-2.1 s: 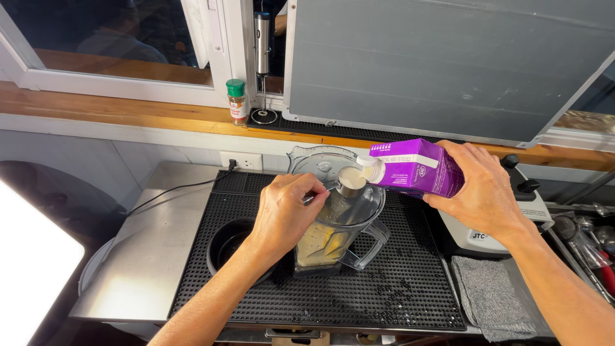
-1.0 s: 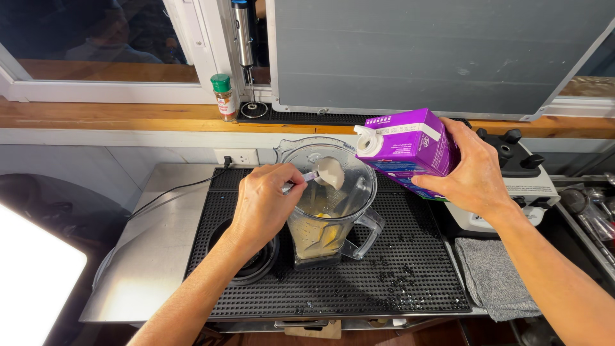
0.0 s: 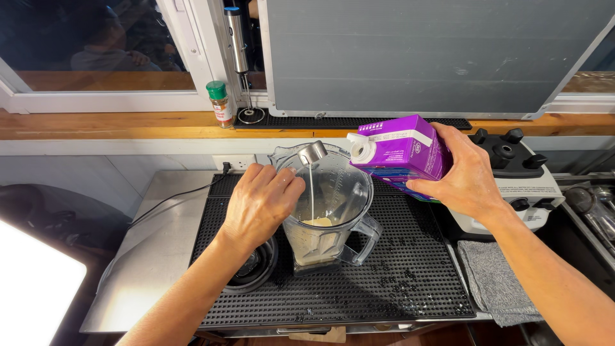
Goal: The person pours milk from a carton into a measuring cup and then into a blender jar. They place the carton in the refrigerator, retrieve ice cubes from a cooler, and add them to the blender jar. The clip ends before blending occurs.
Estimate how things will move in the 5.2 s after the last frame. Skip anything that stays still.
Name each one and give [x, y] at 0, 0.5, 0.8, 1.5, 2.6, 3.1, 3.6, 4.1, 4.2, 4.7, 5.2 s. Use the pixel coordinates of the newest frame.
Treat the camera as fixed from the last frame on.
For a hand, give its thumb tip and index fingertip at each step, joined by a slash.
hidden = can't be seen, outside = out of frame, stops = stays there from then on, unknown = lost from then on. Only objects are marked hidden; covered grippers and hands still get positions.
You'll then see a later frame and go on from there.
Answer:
small metal measuring cup: [311, 154] [320, 165] [327, 170] [329, 171] stops
left hand: [286, 190]/[291, 188] [297, 184]/[298, 171] [300, 184]/[299, 172] [303, 186]/[303, 175] [304, 187]/[301, 183] stops
right hand: [408, 184]/[429, 124] [406, 183]/[425, 125] [405, 184]/[421, 125] stops

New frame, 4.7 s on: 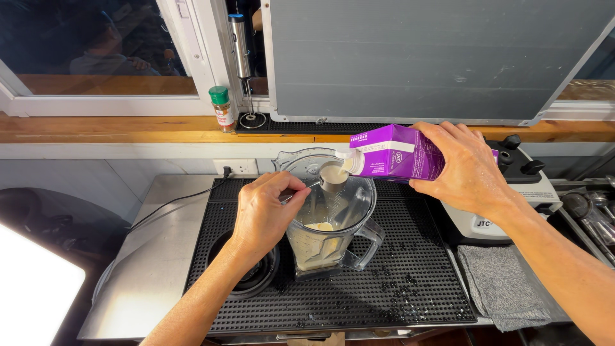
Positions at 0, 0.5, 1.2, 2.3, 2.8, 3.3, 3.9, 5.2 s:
small metal measuring cup: [332, 176] [332, 177] [333, 177] [329, 176] [322, 176] [313, 160] [329, 173] [329, 174]
left hand: [306, 191]/[300, 188] [305, 191]/[300, 188] [304, 191]/[299, 189] [301, 191]/[295, 189] [295, 193]/[293, 192] [285, 196]/[289, 191] [300, 188]/[297, 174] [301, 189]/[300, 182]

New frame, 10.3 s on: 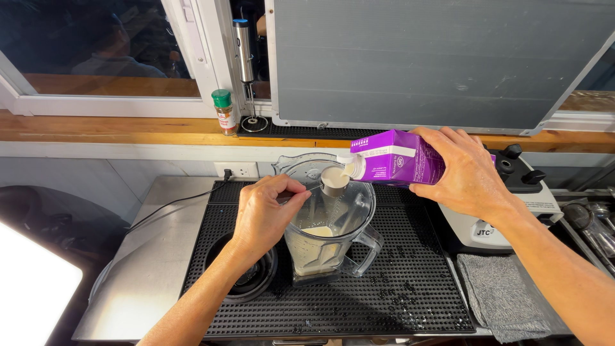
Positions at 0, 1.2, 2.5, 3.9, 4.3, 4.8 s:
purple milk carton: [401, 159] [410, 184] [395, 223] [390, 229] stops
left hand: [307, 194]/[302, 191] [301, 193]/[295, 189] [296, 196]/[291, 193] stops
right hand: [412, 191]/[414, 133] [407, 204]/[434, 157] [397, 237]/[427, 203] [383, 206]/[387, 193] [376, 207]/[394, 185] [384, 210]/[385, 191]

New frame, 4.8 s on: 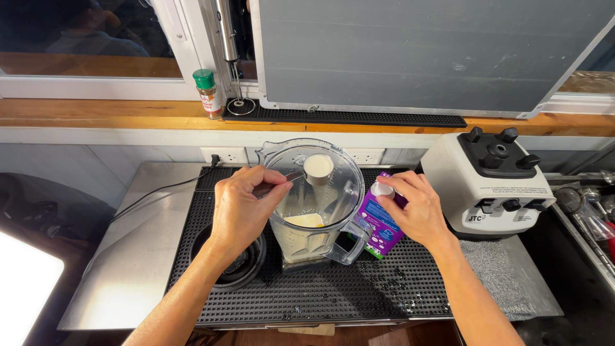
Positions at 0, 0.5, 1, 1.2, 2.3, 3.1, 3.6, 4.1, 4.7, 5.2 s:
small metal measuring cup: [318, 169] [318, 170] [317, 171] [318, 170] [318, 171] [319, 172] [315, 165] [307, 153] [308, 145] [306, 144]
left hand: [287, 185]/[283, 180] [288, 186]/[284, 181] [287, 186]/[281, 180] [287, 186]/[283, 181] [287, 187]/[283, 183] [288, 187]/[283, 184] [284, 181]/[278, 176] [277, 171]/[272, 167] [278, 163]/[272, 159] [277, 163]/[271, 158]

